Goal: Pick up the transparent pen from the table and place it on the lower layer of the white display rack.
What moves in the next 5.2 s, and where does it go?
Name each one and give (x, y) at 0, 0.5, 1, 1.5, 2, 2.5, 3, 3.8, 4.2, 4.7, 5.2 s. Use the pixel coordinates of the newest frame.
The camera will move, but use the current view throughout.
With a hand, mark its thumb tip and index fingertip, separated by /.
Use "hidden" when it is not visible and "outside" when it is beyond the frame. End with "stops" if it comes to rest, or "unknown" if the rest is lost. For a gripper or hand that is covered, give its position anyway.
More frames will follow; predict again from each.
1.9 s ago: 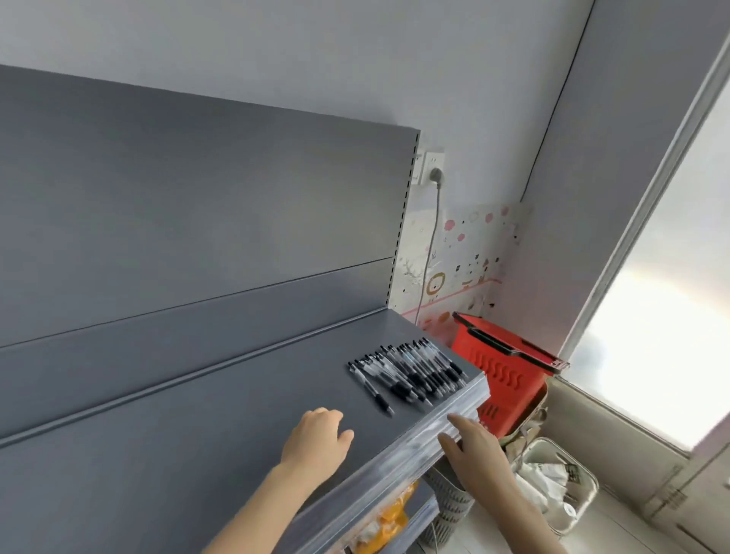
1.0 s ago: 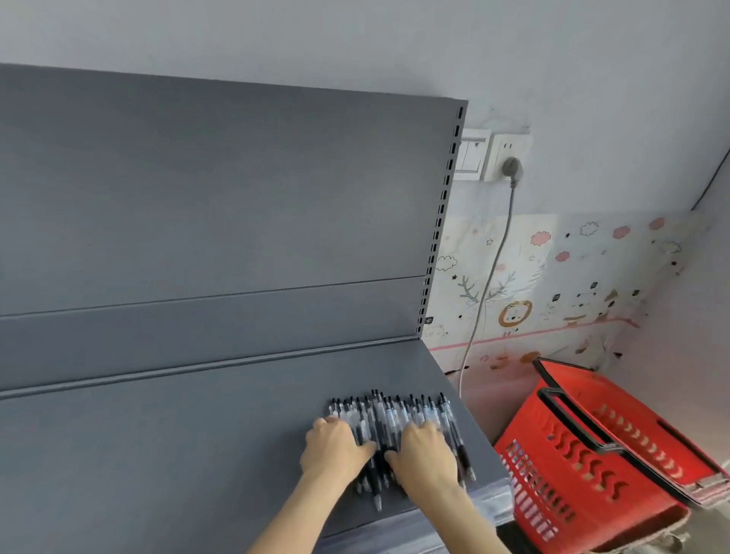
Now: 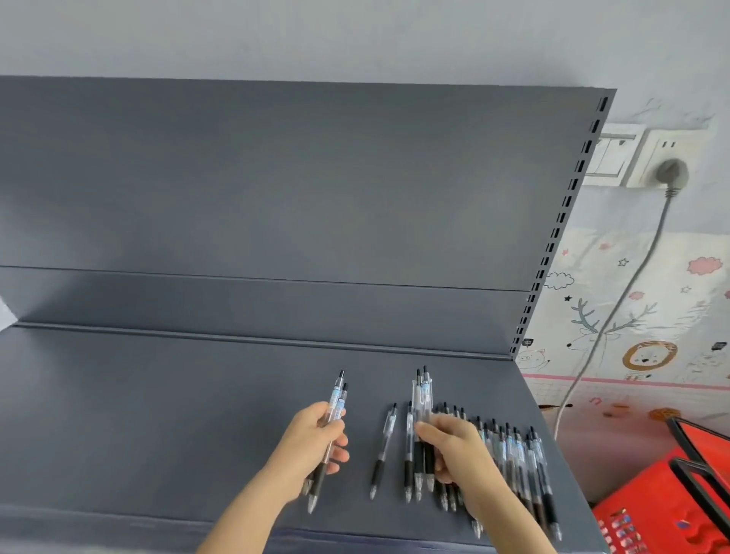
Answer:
bunch of transparent pens: (327, 441) (95, 470) outside outside outside outside outside outside outside outside outside
pair of transparent pens: (423, 432) (192, 431) outside outside hidden hidden hidden hidden hidden hidden hidden
left hand: (338, 422)/(350, 414) (115, 453)/(128, 455) outside outside outside outside outside outside outside outside outside
right hand: (417, 427)/(424, 436) (187, 434)/(195, 449) outside outside outside outside outside outside outside outside outside

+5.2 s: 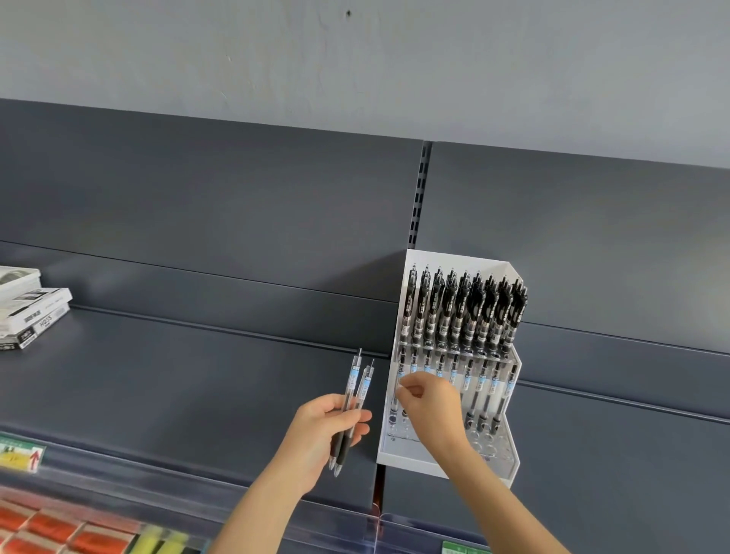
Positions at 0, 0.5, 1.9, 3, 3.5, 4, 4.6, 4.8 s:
transparent pen with black grip: hidden (347, 407) (391, 415) (425, 395) (424, 395) (424, 395) hidden hidden
left hand: (358, 413)/(364, 405) (356, 410)/(367, 405) (388, 420)/(397, 417) (402, 421)/(411, 416) (402, 424)/(413, 416) (563, 471)/(557, 440) outside outside
right hand: (402, 384)/(399, 380) (426, 357)/(424, 373) (420, 401)/(413, 403) (429, 383)/(433, 399) (445, 413)/(450, 431) (676, 523)/(670, 487) outside outside

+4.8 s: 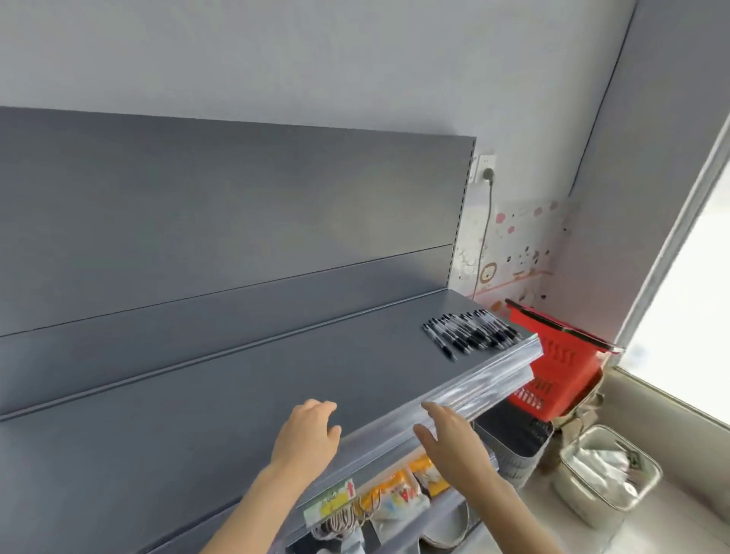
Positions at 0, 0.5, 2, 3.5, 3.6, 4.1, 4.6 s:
bunch of transparent pens: hidden hidden (414, 339) (84, 530) (39, 537) outside outside
transparent pen with black grip: hidden hidden (484, 324) (161, 507) (121, 514) outside outside
left hand: (337, 416)/(336, 390) (398, 358)/(394, 350) (414, 345)/(409, 344) (106, 496)/(109, 484) (64, 504)/(66, 489) outside outside
right hand: (415, 417)/(421, 393) (467, 361)/(473, 349) (474, 327)/(486, 316) (120, 519)/(158, 507) (80, 525)/(123, 511) outside outside

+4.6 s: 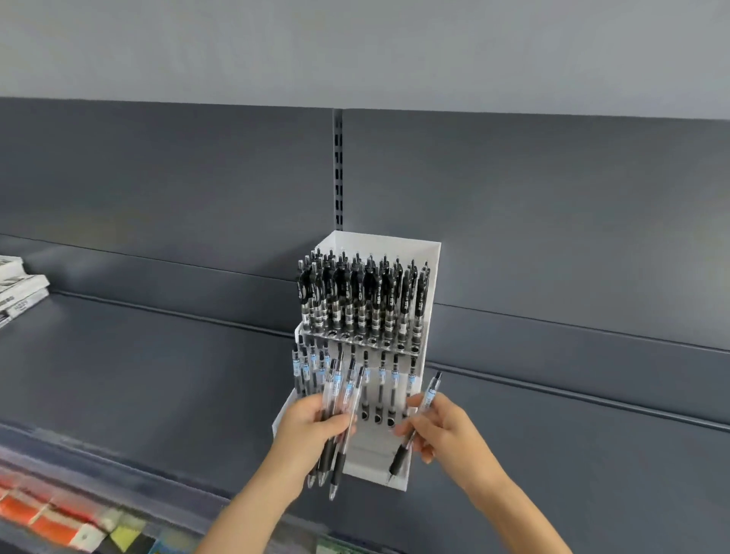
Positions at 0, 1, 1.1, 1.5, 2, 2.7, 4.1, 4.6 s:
bunch of transparent pens: (335, 428) (244, 419) (250, 417) (264, 413) (281, 417) (275, 410) (278, 416) (282, 409)
transparent pen with black grip: (415, 426) (335, 390) (334, 390) (332, 390) hidden hidden hidden hidden
transparent pen with black grip: hidden hidden hidden hidden (313, 417) (349, 391) (340, 393) (340, 393)
transparent pen with black grip: hidden hidden hidden hidden hidden hidden (384, 378) (365, 395)
left hand: (346, 418)/(355, 414) (262, 412)/(267, 406) (267, 408)/(272, 403) (276, 406)/(284, 397) (302, 412)/(313, 403) (289, 402)/(299, 392) (300, 399)/(311, 409) (297, 407)/(302, 413)
right hand: (417, 416)/(404, 407) (335, 383)/(343, 377) (334, 383)/(343, 380) (338, 390)/(340, 388) (322, 387)/(321, 409) (347, 369)/(358, 377) (389, 360)/(385, 359) (368, 378)/(372, 378)

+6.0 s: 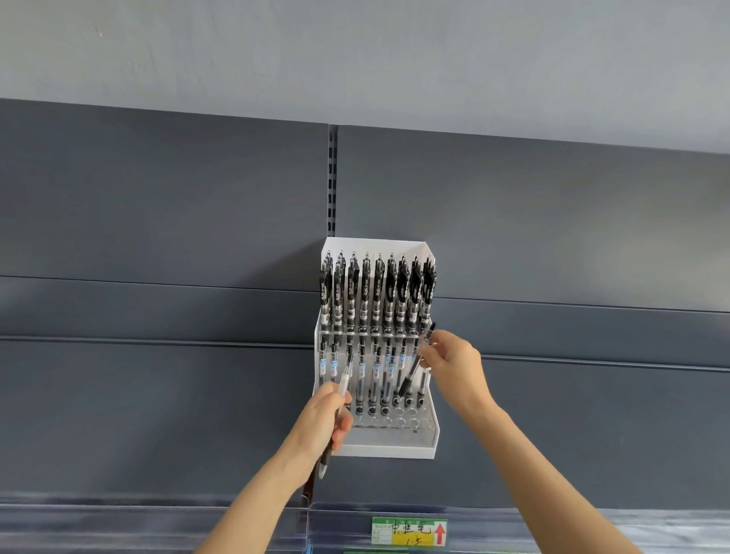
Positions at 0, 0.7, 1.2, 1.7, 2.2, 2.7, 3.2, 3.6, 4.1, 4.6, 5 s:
transparent pen with black grip: (416, 361) (401, 382) (400, 383) (399, 383) (399, 383) (399, 383) hidden hidden hidden hidden hidden
transparent pen with black grip: (336, 414) (351, 416) (383, 415) (439, 365) (417, 385) (410, 382) hidden hidden hidden hidden hidden
left hand: (341, 398)/(354, 402) (354, 408)/(357, 397) (394, 405)/(385, 398) (383, 415)/(380, 397) (381, 415)/(378, 404) (382, 417)/(376, 396) (586, 472)/(563, 428) outside/(722, 482) outside outside outside
right hand: (426, 343)/(425, 355) (407, 370)/(406, 362) (390, 380)/(386, 390) (449, 352)/(443, 362) (423, 373)/(425, 388) (462, 409)/(451, 399) (668, 494)/(661, 456) outside outside outside outside

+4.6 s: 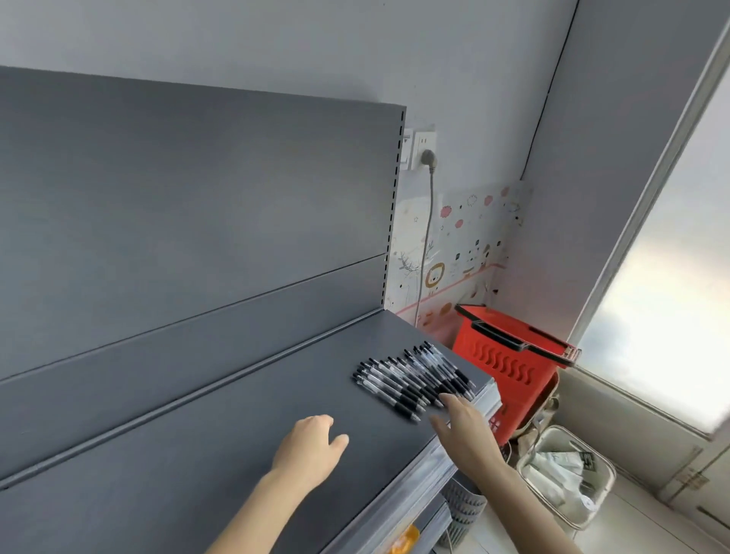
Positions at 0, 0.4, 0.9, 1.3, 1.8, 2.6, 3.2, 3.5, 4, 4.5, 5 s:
bunch of transparent pens: hidden hidden (379, 397) (354, 397) (343, 396) hidden hidden hidden hidden hidden hidden
pair of transparent pens: hidden hidden (438, 373) (438, 363) (420, 364) outside hidden hidden hidden hidden hidden
left hand: (342, 427)/(331, 415) (388, 382)/(379, 402) (391, 388)/(370, 383) (356, 409)/(340, 390) (344, 394)/(353, 380) outside unknown
right hand: (433, 412)/(440, 397) (444, 371)/(455, 375) (427, 374)/(439, 371) (436, 362)/(445, 361) (407, 357)/(418, 368) outside unknown

